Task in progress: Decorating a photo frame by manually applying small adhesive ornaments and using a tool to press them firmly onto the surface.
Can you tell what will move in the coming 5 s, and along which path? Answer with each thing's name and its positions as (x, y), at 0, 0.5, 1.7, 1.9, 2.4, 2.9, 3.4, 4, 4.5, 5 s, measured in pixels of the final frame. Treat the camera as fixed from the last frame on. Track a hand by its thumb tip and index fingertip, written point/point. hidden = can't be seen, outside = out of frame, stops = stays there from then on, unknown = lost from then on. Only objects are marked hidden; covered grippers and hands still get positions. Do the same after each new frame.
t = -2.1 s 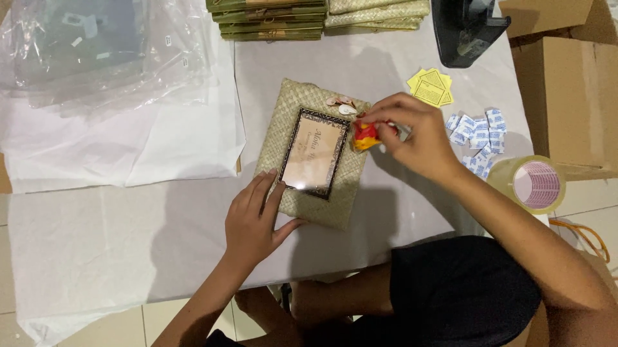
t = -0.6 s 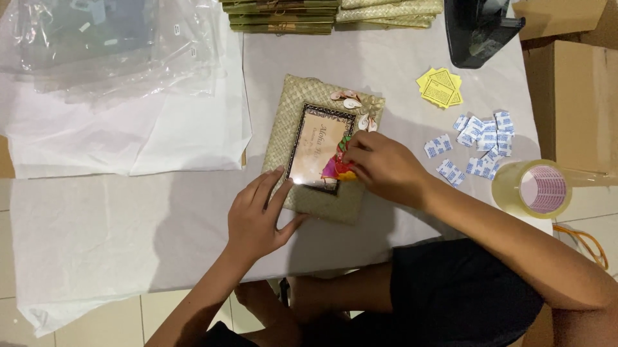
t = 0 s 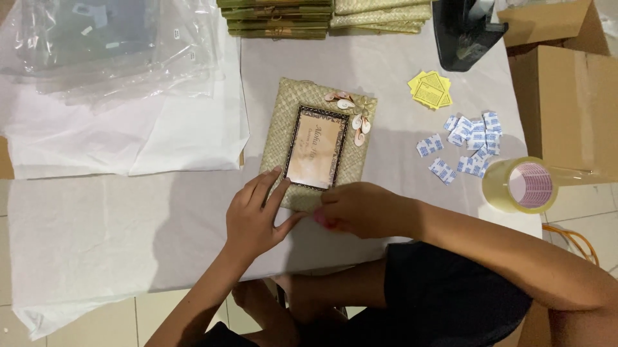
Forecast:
small multicolored cloth: (323, 217) (339, 159) (338, 162) (338, 163) (338, 165) (330, 171) (321, 182) (329, 146) (328, 174) (321, 176)
left hand: (303, 210)/(290, 180) (304, 211)/(289, 181) (293, 247)/(294, 232) (290, 251)/(292, 238) (313, 302)/(317, 292) (294, 244)/(298, 213) (292, 212)/(293, 191) (294, 215)/(287, 191) (295, 215)/(289, 192) (298, 216)/(292, 194)
right hand: (330, 228)/(334, 222) (354, 159)/(353, 159) (355, 159)/(354, 160) (355, 167)/(353, 163) (357, 170)/(355, 165) (347, 174)/(339, 168) (335, 184)/(332, 181) (340, 154)/(337, 147) (344, 174)/(342, 177) (332, 182)/(330, 186)

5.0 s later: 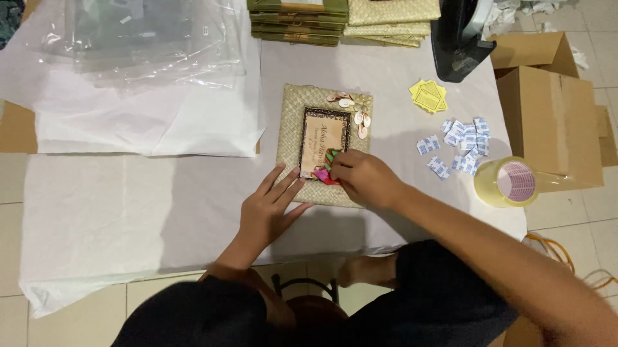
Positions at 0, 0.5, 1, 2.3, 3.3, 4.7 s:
small multicolored cloth: (327, 170) (330, 172) (315, 158) (321, 136) (324, 161) (324, 143)
right hand: (337, 175)/(335, 179) (309, 203)/(315, 174) (307, 165)/(318, 141) (305, 150)/(321, 123) (330, 180)/(322, 168) (326, 161)/(321, 158)

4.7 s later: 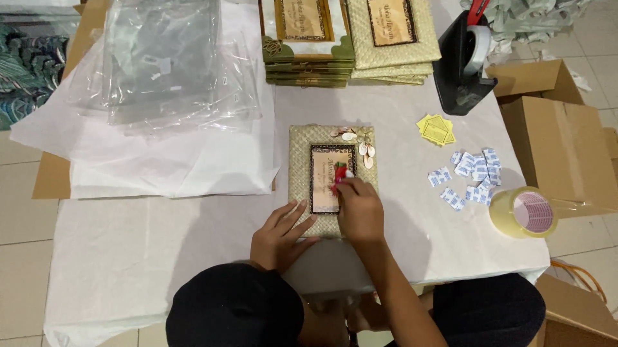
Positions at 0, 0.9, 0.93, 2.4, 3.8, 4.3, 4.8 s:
small multicolored cloth: (340, 175) (326, 197) (326, 197) (314, 197) (316, 189) (314, 150) (317, 193)
right hand: (342, 193)/(337, 190) (340, 209)/(331, 210) (339, 207)/(330, 209) (320, 201)/(316, 196) (319, 196)/(314, 192) (322, 150)/(314, 151) (320, 204)/(317, 198)

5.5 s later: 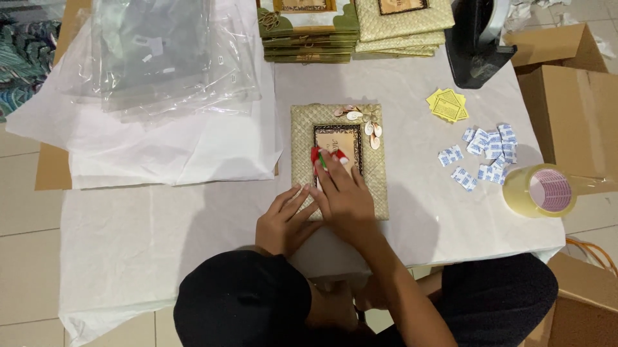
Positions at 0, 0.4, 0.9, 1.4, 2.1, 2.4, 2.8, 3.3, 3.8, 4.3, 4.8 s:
small multicolored cloth: (326, 157) (327, 133) (346, 152) (347, 180) (342, 136) (339, 160) (341, 181) (330, 166) (324, 136) (329, 174) (347, 176)
right hand: (310, 189)/(316, 161) (311, 160)/(319, 136) (329, 183)/(342, 157) (326, 209)/(341, 184) (322, 156)/(341, 130) (321, 186)/(336, 155) (318, 216)/(333, 184) (302, 191)/(314, 160) (301, 158)/(314, 129) (308, 207)/(316, 175) (323, 205)/(337, 177)

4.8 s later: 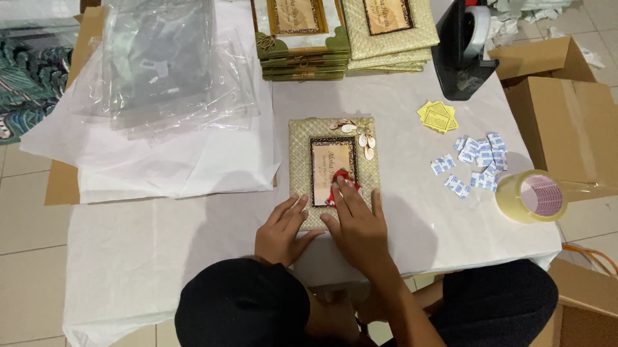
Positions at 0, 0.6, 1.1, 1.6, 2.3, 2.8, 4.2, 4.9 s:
small multicolored cloth: (341, 185) (340, 150) (340, 187) (342, 153) (316, 147) (319, 169) (342, 146) (339, 185)
right hand: (319, 214)/(332, 187) (315, 172)/(330, 148) (309, 215)/(332, 187) (311, 178)/(334, 154) (295, 169)/(308, 145) (298, 203)/(306, 169) (315, 168)/(334, 145) (317, 217)/(332, 186)

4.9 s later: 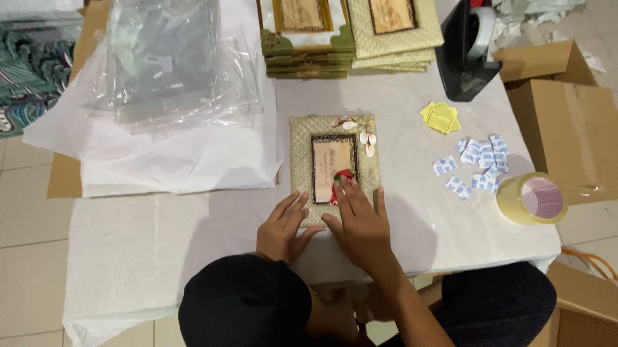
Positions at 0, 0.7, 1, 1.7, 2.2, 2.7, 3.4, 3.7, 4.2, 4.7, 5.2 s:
small multicolored cloth: (342, 183) (342, 148) (337, 177) (320, 186) (340, 182) (340, 148) (327, 173) (317, 177) (315, 155) (319, 178) (319, 145)
right hand: (320, 215)/(335, 184) (316, 170)/(338, 148) (319, 205)/(334, 172) (306, 216)/(312, 185) (324, 209)/(334, 182) (314, 169)/(336, 149) (305, 204)/(321, 175) (301, 204)/(310, 176) (295, 180)/(309, 152) (305, 214)/(312, 185) (299, 173)/(315, 147)

